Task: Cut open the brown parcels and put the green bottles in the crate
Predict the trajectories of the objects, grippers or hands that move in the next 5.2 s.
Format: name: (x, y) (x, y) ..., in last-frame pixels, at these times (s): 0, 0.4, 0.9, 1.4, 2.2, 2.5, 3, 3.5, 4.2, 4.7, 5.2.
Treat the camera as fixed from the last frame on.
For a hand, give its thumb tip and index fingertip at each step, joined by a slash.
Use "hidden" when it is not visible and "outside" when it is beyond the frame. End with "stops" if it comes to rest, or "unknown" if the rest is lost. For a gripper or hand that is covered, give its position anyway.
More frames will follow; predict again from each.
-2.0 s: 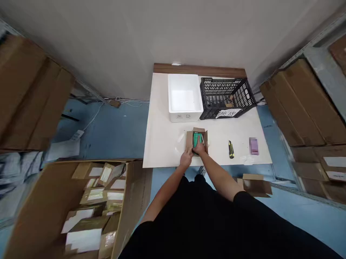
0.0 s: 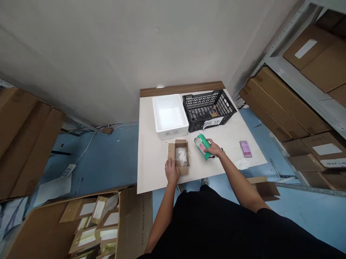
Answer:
green product box: (204, 146) (210, 154) (207, 149) (206, 153) (206, 153) (206, 153) (206, 151) (217, 155) stops
pale green bottle with silver lid: hidden hidden hidden hidden (205, 152) (205, 153) (210, 148) (233, 136) (234, 132) (234, 130) (229, 132)
left hand: (176, 167)/(177, 159) (211, 159)/(205, 150) (208, 155)/(206, 148) (207, 156)/(202, 149) (205, 158)/(204, 147) (205, 159)/(203, 148) (206, 158)/(202, 147) (213, 146)/(201, 135) (243, 128)/(218, 108) (242, 125)/(217, 104) (236, 126)/(212, 105)
right hand: (204, 151)/(206, 140) (203, 148)/(206, 150) (206, 152)/(206, 148) (205, 152)/(205, 146) (211, 152)/(207, 146) (208, 157)/(206, 151) (212, 150)/(212, 142) (232, 135)/(232, 123) (235, 145)/(233, 118) (237, 147)/(233, 118) (233, 150)/(229, 121)

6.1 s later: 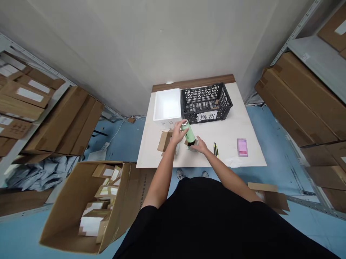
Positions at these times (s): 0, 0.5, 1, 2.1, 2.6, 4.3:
open brown cardboard box: (165, 141) (165, 141) (165, 141) (165, 141) (165, 141) (178, 145)
green product box: (191, 143) (194, 144) (192, 144) (193, 137) (190, 102) (201, 107)
pale green bottle with silver lid: (188, 132) (192, 142) (191, 142) hidden hidden hidden
left hand: (188, 128)/(187, 120) (192, 143)/(193, 137) (187, 141)/(187, 141) (190, 139)/(187, 133) (185, 104)/(182, 97) unknown
right hand: (192, 146)/(195, 136) (196, 142)/(196, 146) (196, 143)/(196, 143) (190, 138)/(193, 133) (187, 103)/(189, 98) (182, 158)/(183, 156)

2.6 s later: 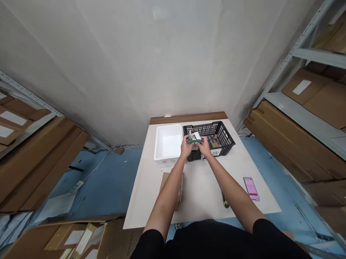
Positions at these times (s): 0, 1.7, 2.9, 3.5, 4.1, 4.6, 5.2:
open brown cardboard box: (170, 189) (186, 189) (186, 183) (186, 183) (199, 182) (206, 185) (178, 186)
green product box: (195, 139) (204, 142) stops
white plastic packing wrap: (180, 190) (180, 190) (180, 190) (186, 187) (201, 185) stops
right hand: (196, 143)/(197, 138) (189, 207)/(189, 203) (191, 200)/(191, 199) (190, 202)/(189, 199) (203, 201)/(201, 201) (209, 203)/(208, 203) (185, 203)/(184, 201)

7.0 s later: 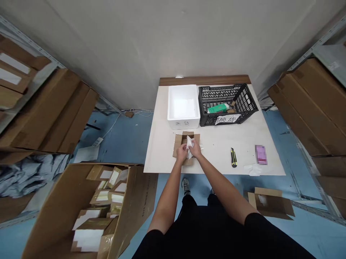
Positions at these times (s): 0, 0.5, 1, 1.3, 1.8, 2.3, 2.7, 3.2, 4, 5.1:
open brown cardboard box: (187, 146) (186, 147) (194, 150) (207, 154) (220, 167) (232, 164) (295, 187) (327, 226) hidden hidden
white plastic packing wrap: (189, 146) (184, 146) (240, 174) (240, 174) (240, 174) (240, 174) (240, 174) (240, 174) hidden hidden
left hand: (188, 148)/(188, 144) (184, 155)/(182, 145) unknown
right hand: (189, 146)/(189, 141) (189, 150)/(190, 144) (200, 157)/(204, 150) (212, 163)/(216, 160) (228, 176)/(226, 175) (243, 176)/(240, 171) (308, 206)/(299, 199) outside (239, 148)/(246, 135) (95, 196)/(86, 185)

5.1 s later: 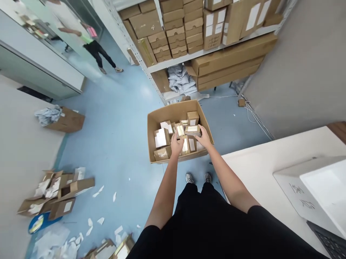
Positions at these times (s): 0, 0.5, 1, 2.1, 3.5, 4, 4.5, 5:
taped brown parcel with white label: (185, 145) (185, 145) (192, 143) (285, 222) (280, 238) (275, 232) (274, 231) (276, 234)
black and yellow utility knife: outside outside outside outside outside (283, 232) stops
left hand: (184, 139)/(178, 131) (187, 141)/(181, 139) unknown
right hand: (194, 135)/(197, 124) (191, 144)/(193, 137) (194, 145)/(196, 137) (287, 236)/(297, 226) outside (281, 235)/(287, 226) (281, 235)/(287, 228) (271, 236)/(282, 229)

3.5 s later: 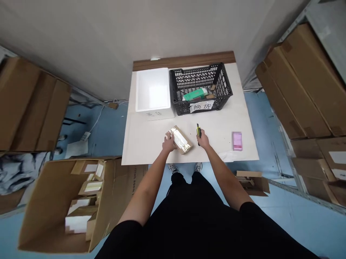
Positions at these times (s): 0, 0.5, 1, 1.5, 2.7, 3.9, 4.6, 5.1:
taped brown parcel with white label: (180, 140) (178, 140) (177, 141) (178, 141) (180, 140) (174, 143) stops
black and yellow utility knife: (199, 133) (175, 136) (174, 137) (175, 138) hidden (189, 134) (192, 146) (193, 148)
left hand: (180, 149)/(174, 134) (181, 149)/(175, 134) (180, 149)/(174, 134) (179, 149)/(172, 134) (179, 148)/(171, 133) (182, 152)/(184, 144) stops
right hand: (197, 137)/(198, 130) (176, 139)/(175, 132) (177, 139)/(175, 132) (178, 145)/(177, 135) (189, 156)/(186, 148) (185, 140)/(191, 130) (190, 146)/(195, 148) (191, 146)/(195, 152)

